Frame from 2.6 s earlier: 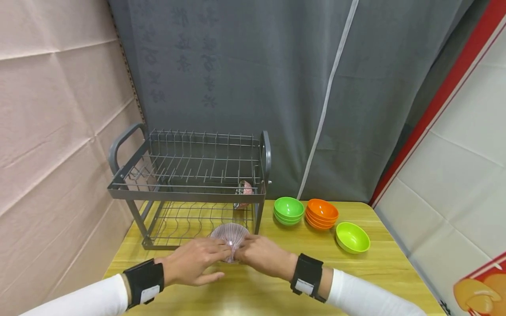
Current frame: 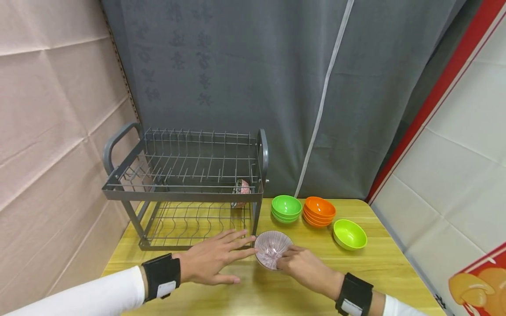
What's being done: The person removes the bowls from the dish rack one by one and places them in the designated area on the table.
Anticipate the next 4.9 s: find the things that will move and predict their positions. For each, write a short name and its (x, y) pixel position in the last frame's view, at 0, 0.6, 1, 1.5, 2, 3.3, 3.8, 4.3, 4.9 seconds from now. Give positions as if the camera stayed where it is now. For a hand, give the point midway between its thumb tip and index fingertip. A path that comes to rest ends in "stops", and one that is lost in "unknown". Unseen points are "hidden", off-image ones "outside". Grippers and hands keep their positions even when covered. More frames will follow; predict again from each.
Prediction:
purple striped bowl: (274, 249) (281, 246) (290, 242) (301, 238) (307, 239) stops
left hand: (252, 268) (264, 267) unknown
right hand: (284, 274) (292, 271) (299, 264) (307, 259) (315, 259) (296, 251) (281, 255) (269, 263) (256, 271)

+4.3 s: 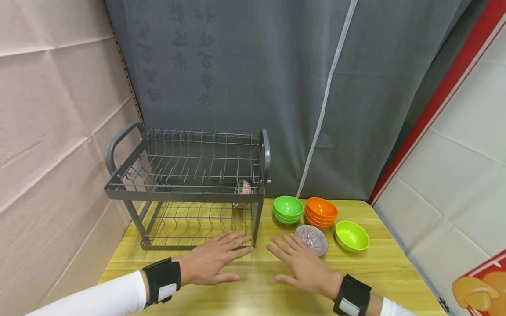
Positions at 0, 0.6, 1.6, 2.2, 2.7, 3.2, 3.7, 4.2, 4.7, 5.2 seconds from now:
left hand: (249, 266) (242, 261) (236, 228) (239, 204) (242, 200) (247, 202) (245, 200) (239, 198) (240, 192) (234, 200)
right hand: (271, 264) (257, 272) (245, 276) stops

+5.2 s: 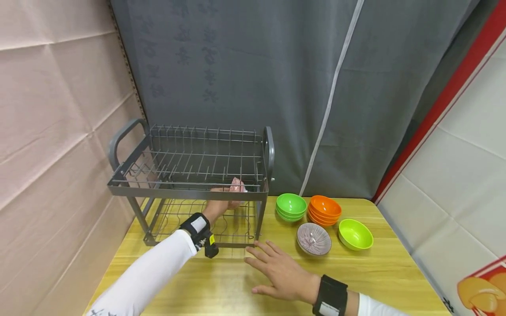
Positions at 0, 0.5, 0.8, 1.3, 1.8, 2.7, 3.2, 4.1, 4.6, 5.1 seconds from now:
floral bowl with pink exterior: (237, 192) (235, 197) (233, 200) (236, 211) (232, 215) (230, 224) (231, 228) (236, 239) (241, 244) (247, 245)
left hand: (237, 198) (231, 200) (228, 200) (231, 211) (229, 216) (227, 238) (226, 249) (227, 266) (243, 267) (246, 275)
right hand: (249, 278) (246, 270) (242, 263) (235, 255) (235, 250) (232, 247) (233, 252) (250, 260) (254, 266) (259, 267)

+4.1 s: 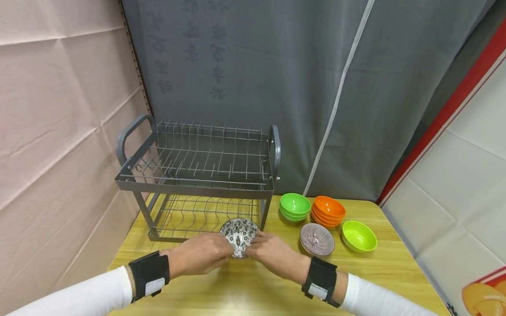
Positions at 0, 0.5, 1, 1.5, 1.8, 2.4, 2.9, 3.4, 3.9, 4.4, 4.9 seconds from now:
floral bowl with pink exterior: (240, 237) (244, 242) (251, 243) (261, 245) (267, 245) (278, 242) (289, 236) (304, 232) (316, 231) (319, 236) (319, 236)
left hand: (230, 263) (246, 265) (249, 272) (250, 271) (253, 270) (262, 266) (270, 264) (272, 267) unknown
right hand: (253, 258) (257, 265) (262, 265) (274, 269) (279, 270) (290, 267) (300, 260) (314, 255) (324, 252) stops

